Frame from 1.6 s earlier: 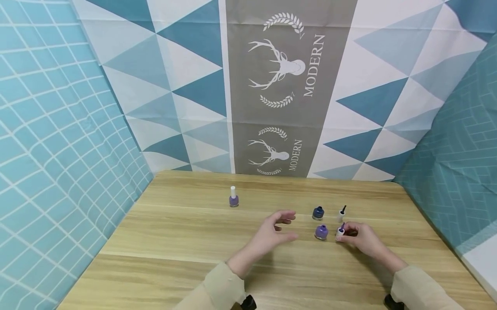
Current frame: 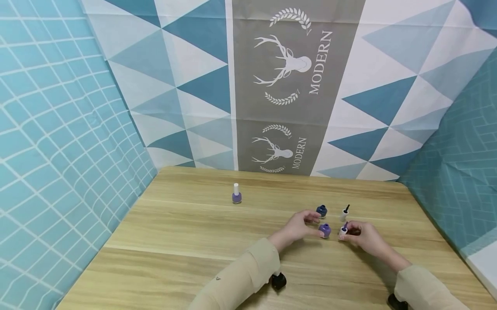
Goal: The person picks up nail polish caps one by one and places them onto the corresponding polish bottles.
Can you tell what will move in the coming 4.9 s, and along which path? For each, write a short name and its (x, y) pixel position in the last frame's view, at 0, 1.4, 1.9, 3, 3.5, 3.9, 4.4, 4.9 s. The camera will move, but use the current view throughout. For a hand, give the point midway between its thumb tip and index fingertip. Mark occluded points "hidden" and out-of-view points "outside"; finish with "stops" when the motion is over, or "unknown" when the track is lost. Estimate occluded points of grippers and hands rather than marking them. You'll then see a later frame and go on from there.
purple nail polish bottle: (325, 231) (324, 231) (319, 228) (302, 218) (295, 214) (287, 211) (275, 206) (279, 211)
white cap with purple brush: (343, 231) (343, 232) (345, 227) (348, 214) (346, 207) (347, 201) (353, 186) (342, 179)
left hand: (321, 228) (322, 234) (316, 231) (299, 220) (292, 216) (284, 213) (272, 208) (276, 212)
right hand: (339, 238) (338, 237) (341, 233) (342, 220) (340, 215) (342, 210) (346, 193) (336, 185)

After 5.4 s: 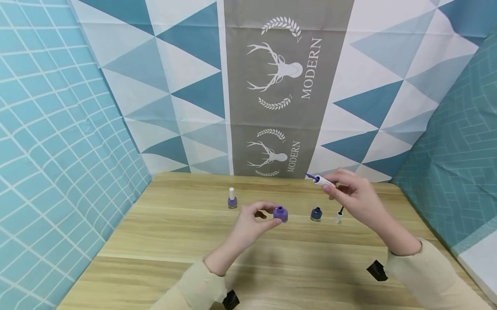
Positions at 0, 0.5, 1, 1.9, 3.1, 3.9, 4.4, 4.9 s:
purple nail polish bottle: (280, 214) (283, 219) (283, 223) (285, 227) (287, 231) stops
white cap with purple brush: (322, 182) (316, 192) (313, 199) (311, 207) (308, 211) (304, 214) (302, 217) (299, 217)
left hand: (277, 216) (280, 220) (279, 225) (283, 230) (286, 233) stops
right hand: (319, 188) (312, 195) (311, 202) (308, 210) (303, 214) (298, 218) (295, 221) (292, 222)

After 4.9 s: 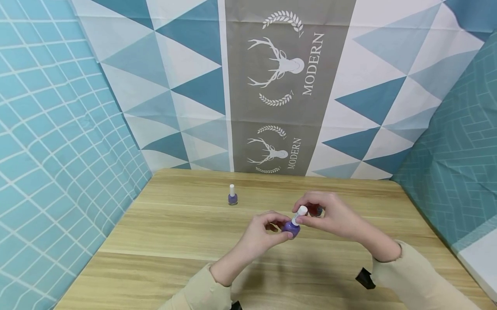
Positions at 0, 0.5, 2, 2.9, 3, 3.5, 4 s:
right hand: (293, 219) (291, 218) (292, 203) (292, 210) (293, 211) (293, 210) (294, 203)

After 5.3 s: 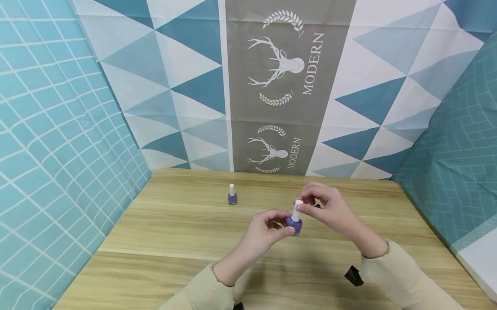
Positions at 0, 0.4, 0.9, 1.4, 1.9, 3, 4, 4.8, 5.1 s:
right hand: (293, 208) (293, 208) (291, 205) (291, 209) (291, 210) (289, 208) (293, 218) (289, 206) (292, 207)

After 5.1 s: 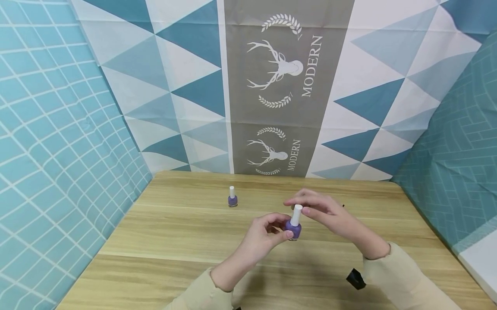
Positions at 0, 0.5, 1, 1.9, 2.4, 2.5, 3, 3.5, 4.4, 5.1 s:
purple nail polish bottle: (294, 229) (294, 230) (294, 231) (293, 228) (292, 228) (290, 227) (276, 219) (259, 212) (226, 204) (216, 200)
white cap with purple brush: (297, 214) (297, 216) (297, 217) (296, 214) (294, 216) (293, 214) (279, 208) (261, 201) (224, 194) (212, 191)
left hand: (291, 229) (291, 229) (292, 230) (292, 229) (290, 229) (288, 228) (274, 220) (256, 212) (222, 204) (210, 200)
right hand: (291, 209) (292, 213) (291, 215) (291, 212) (288, 214) (288, 211) (311, 192) (339, 181) (354, 188) (352, 198)

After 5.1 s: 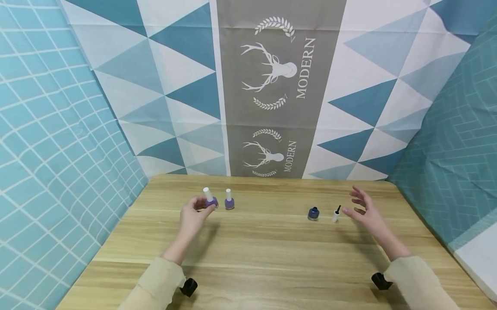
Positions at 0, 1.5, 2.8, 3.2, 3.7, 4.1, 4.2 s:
left hand: (206, 203) (205, 208) (204, 209) (221, 212) (245, 209) (260, 206) (263, 206)
right hand: (348, 198) (332, 216) stops

